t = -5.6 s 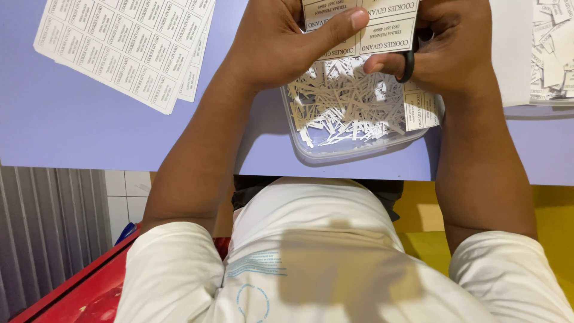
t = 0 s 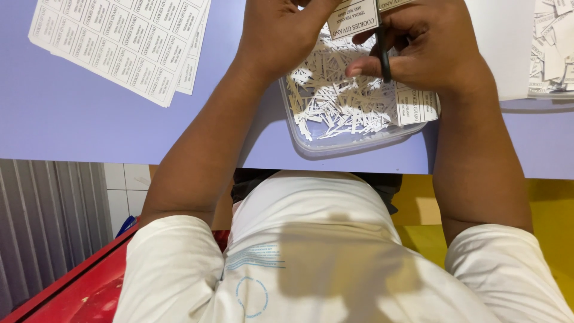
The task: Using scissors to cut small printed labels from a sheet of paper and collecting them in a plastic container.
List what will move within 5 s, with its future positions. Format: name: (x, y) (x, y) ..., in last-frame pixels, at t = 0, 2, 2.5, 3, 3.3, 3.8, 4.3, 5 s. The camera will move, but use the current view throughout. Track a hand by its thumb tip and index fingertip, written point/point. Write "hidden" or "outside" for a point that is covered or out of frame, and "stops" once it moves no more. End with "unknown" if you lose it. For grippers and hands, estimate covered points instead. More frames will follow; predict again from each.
piece of printed label sheet: (356, 14) (358, 32) (357, 35) (356, 38) (355, 37) (353, 36) (351, 37) (348, 39)
left hand: outside/(313, 16) (362, 6)/(352, 13) unknown
right hand: (349, 75)/(376, 53) (352, 75)/(403, 41) (353, 76)/(398, 38) (353, 74)/(370, 32) (356, 71)/(378, 27) (355, 68)/(370, 26) (358, 68)/(363, 31) (386, 52)/(370, 48)

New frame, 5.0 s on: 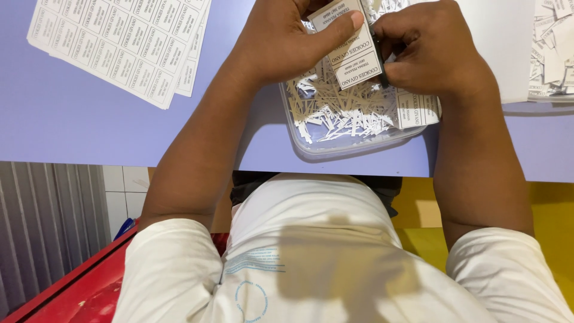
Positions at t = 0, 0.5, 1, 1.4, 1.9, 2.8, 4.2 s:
black-handled scissors: (378, 50) (385, 41) (395, 32) (401, 26) (446, 5) (404, 27) (390, 33)
piece of printed label sheet: (348, 43) (340, 32) outside outside outside outside (313, 3)
left hand: (356, 19)/(338, 25) (334, 4)/(320, 8) outside outside (379, 26)/outside outside outside/(354, 2)
right hand: (386, 56)/(370, 52) (354, 80)/(383, 52) (357, 80)/(374, 45) (361, 57)/(372, 20) outside/(416, 8) (364, 63)/(373, 27) (352, 74)/(367, 40)

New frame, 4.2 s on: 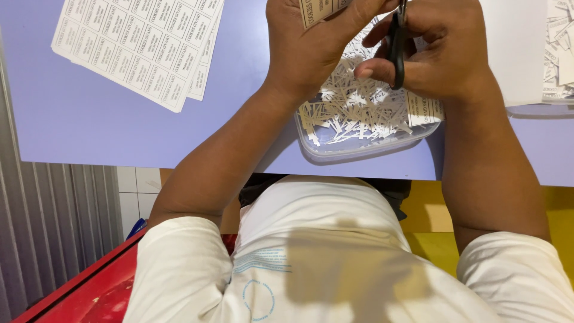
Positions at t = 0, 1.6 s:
piece of printed label sheet: (321, 10) (342, 11)
left hand: outside/(361, 9) (392, 2)/(371, 12)
right hand: (360, 78)/(375, 45) (369, 68)/(388, 38)

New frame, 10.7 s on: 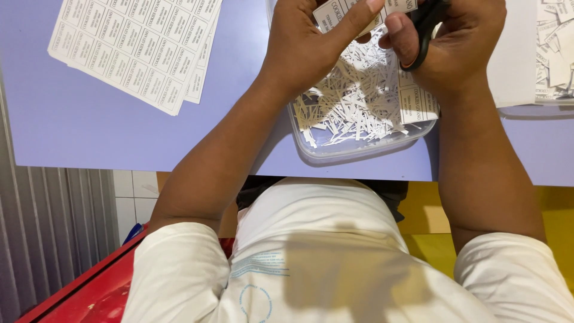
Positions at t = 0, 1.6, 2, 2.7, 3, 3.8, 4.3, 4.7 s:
black-handled scissors: (426, 22) (426, 21) (426, 20) (401, 31) (395, 34) (378, 35) (379, 39) (382, 40)
piece of printed label sheet: (359, 13) (361, 21) (361, 20) hidden hidden outside outside outside
left hand: (378, 5)/outside (384, 8)/(346, 32) (385, 9)/(355, 35) unknown
right hand: (386, 14)/(402, 24) (388, 11)/(392, 20) (389, 10)/(392, 19) (362, 47)/(376, 24) (355, 62)/(369, 33) (344, 80)/(378, 61) (347, 89)/(359, 53) (351, 89)/(361, 54)

